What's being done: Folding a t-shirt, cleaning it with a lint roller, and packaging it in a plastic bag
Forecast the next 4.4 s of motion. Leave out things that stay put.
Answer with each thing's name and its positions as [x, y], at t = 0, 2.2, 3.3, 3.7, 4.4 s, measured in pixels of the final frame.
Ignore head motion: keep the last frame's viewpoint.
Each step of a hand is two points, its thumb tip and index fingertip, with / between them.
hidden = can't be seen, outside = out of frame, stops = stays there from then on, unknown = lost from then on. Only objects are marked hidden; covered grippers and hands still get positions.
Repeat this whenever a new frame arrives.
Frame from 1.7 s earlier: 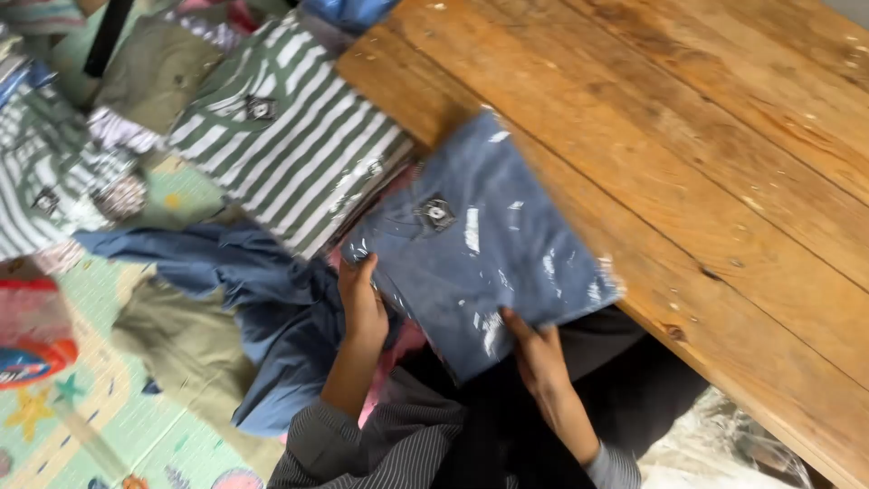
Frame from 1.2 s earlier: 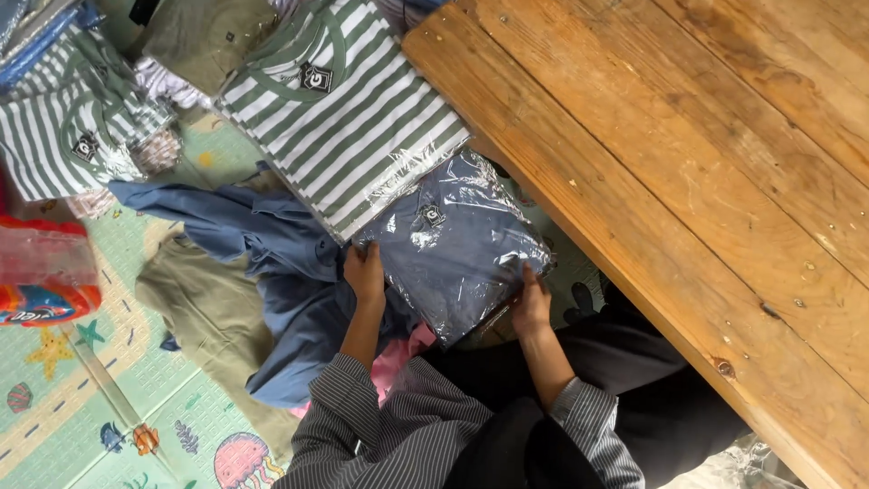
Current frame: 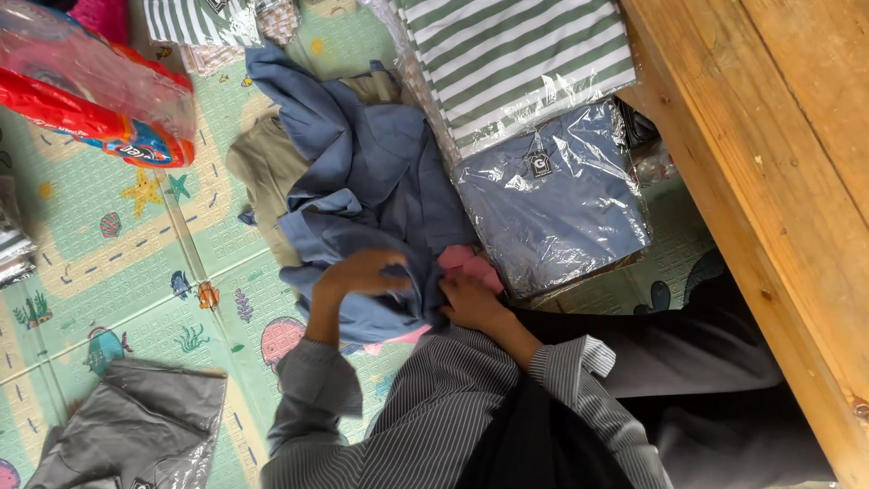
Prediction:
blue pocket t-shirt: [364, 204] outside outside outside outside
left hand: [408, 286]/[400, 264] outside outside outside outside

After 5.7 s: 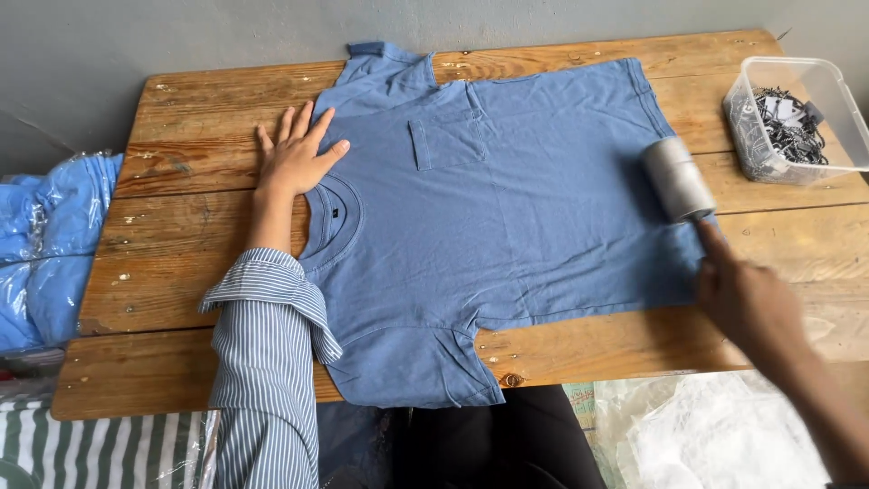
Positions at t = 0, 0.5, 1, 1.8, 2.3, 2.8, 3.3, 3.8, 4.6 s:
blue pocket t-shirt: [496, 211] [496, 211] [480, 191] [459, 197] [474, 194] [491, 243] [490, 250] stops
lint roller: [678, 181] [692, 243] [609, 174] [386, 307] [608, 191] [593, 223] [582, 76] [383, 105] [524, 45]
left hand: [345, 140]/[330, 111] [343, 136]/[328, 108] [348, 101]/[327, 63] [332, 194]/[334, 162] [371, 248]/[363, 196] [382, 307]/[385, 244] [386, 267]/[376, 212] [385, 287]/[374, 232] [375, 176]/[365, 138]
right hand: [715, 270]/[705, 223] [710, 345]/[715, 288] [673, 255]/[659, 212] [498, 372]/[468, 326] [672, 271]/[684, 238] [674, 321]/[655, 263] [648, 129]/[629, 91] [473, 135]/[459, 123] [611, 80]/[597, 49]

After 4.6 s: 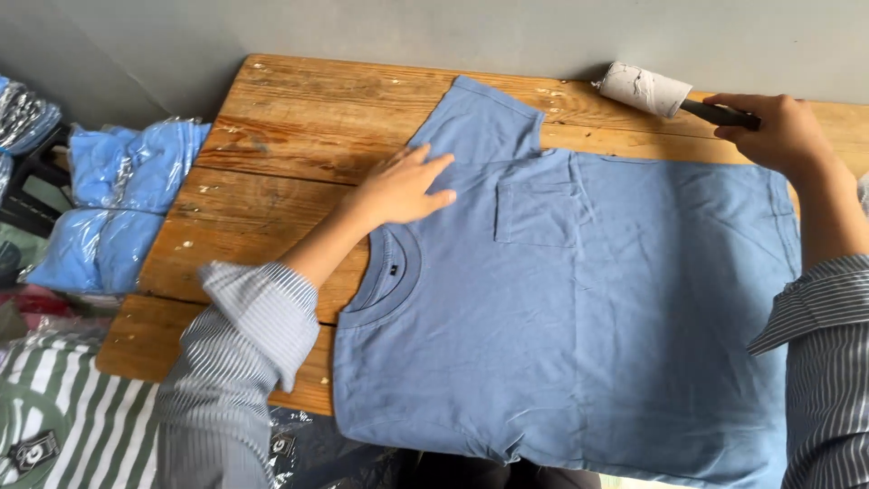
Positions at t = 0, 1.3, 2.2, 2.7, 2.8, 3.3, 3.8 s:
blue pocket t-shirt: [570, 306] [562, 45] [553, 259] stops
lint roller: [645, 90] hidden [681, 85] [665, 85] [672, 74] [654, 184] [639, 241]
left hand: [453, 195]/[449, 154] outside [396, 300]/[409, 284] [471, 190]/[469, 153] stops

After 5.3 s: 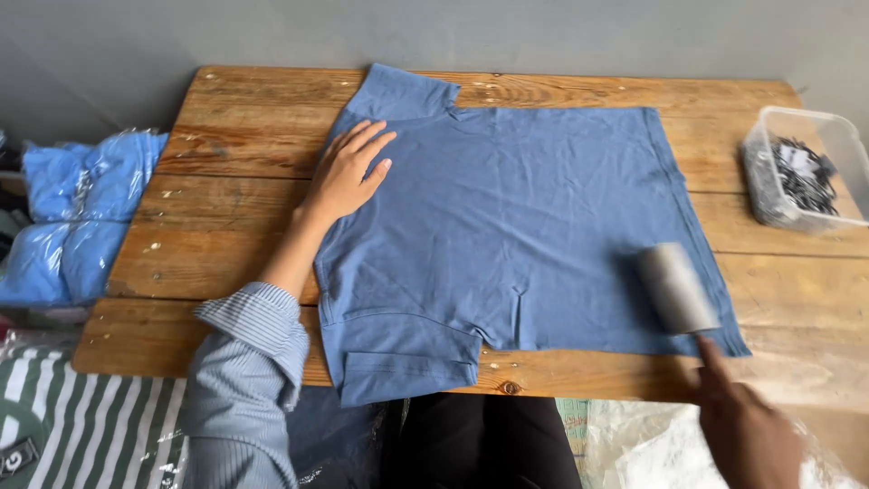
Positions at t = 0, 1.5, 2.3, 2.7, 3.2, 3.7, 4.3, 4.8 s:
blue pocket t-shirt: [505, 228] [505, 228] [505, 228] [496, 232] [493, 207] [490, 209] [495, 204] [495, 203]
lint roller: [678, 288] [433, 72] [715, 193] [733, 191] stops
left hand: [386, 162]/[390, 135] [331, 166]/[332, 150] [377, 372]/[361, 357] [388, 389]/[382, 371] [351, 239]/[354, 234] [357, 217]/[345, 160] [419, 236]/[438, 219] [423, 264]/[438, 244]
right hand: [708, 385]/[707, 339] [481, 112]/[469, 98] [703, 293]/[707, 254] [689, 360]/[674, 338] [694, 288]/[685, 279] [668, 261]/[659, 244] [583, 266]/[573, 242] [516, 272]/[517, 257]

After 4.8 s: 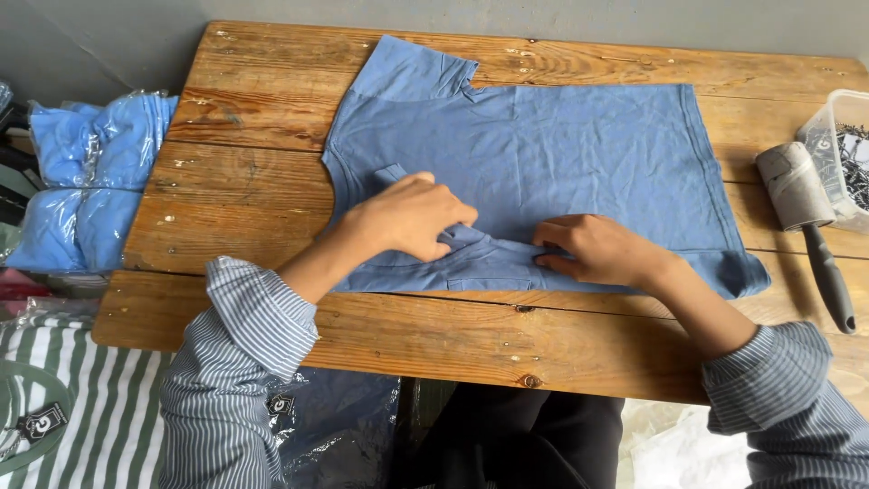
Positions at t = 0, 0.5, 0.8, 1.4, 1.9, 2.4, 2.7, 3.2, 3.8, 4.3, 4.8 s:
left hand: [443, 251]/[459, 230] [426, 192]/[415, 177] [407, 189]/[373, 165] [392, 212]/[367, 152] [381, 190]/[395, 168] [408, 205]/[418, 176] [494, 250]/[512, 225] [501, 237]/[513, 227] [526, 324]/[559, 281] [482, 283]/[521, 260] [399, 73]/[395, 59]
right hand: [543, 264]/[545, 248] [617, 266]/[614, 250] [508, 204]/[507, 196] [450, 195]/[448, 187] [472, 180]/[458, 180] [611, 220]/[598, 204] [711, 270]/[700, 248] [745, 262]/[730, 253] [687, 324]/[661, 273] [716, 276]/[690, 228] [668, 111]/[658, 97]

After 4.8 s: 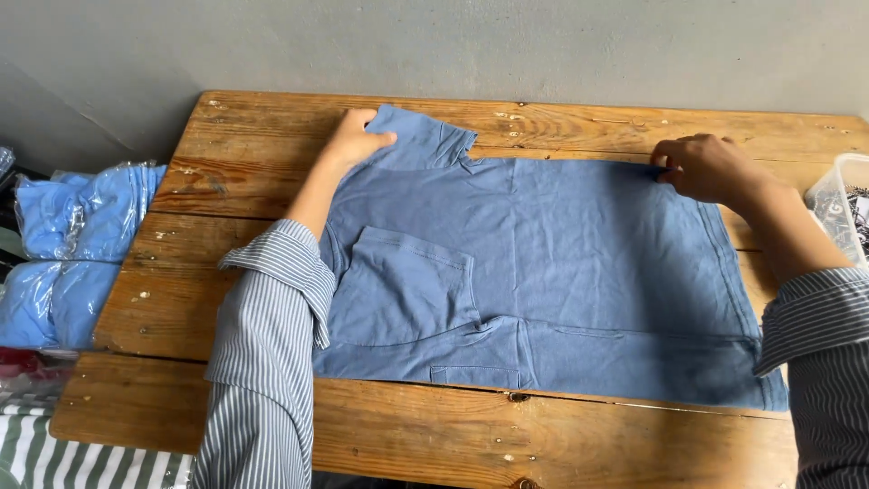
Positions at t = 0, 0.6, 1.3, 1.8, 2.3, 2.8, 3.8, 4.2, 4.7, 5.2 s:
blue pocket t-shirt: [519, 272] [526, 298] [510, 304] stops
lint roller: [805, 256] [805, 256] [805, 256] [793, 252] [753, 223] [664, 196] [639, 189] [654, 261] [747, 308] [845, 339]
left hand: [388, 139]/[385, 125] [337, 204]/[343, 175] [377, 234]/[379, 192] [385, 241]/[375, 200] [380, 241]/[371, 201] [325, 212]/[323, 193] [323, 213]/[324, 199] stops
right hand: [668, 177]/[656, 162] [694, 219]/[684, 192] [816, 276]/[811, 260] [822, 354]/[832, 306] [757, 320]/[763, 263] [690, 303]/[683, 246] [646, 273]/[651, 226] [676, 374]/[682, 315] [756, 429]/[767, 370] [835, 451]/[850, 385]

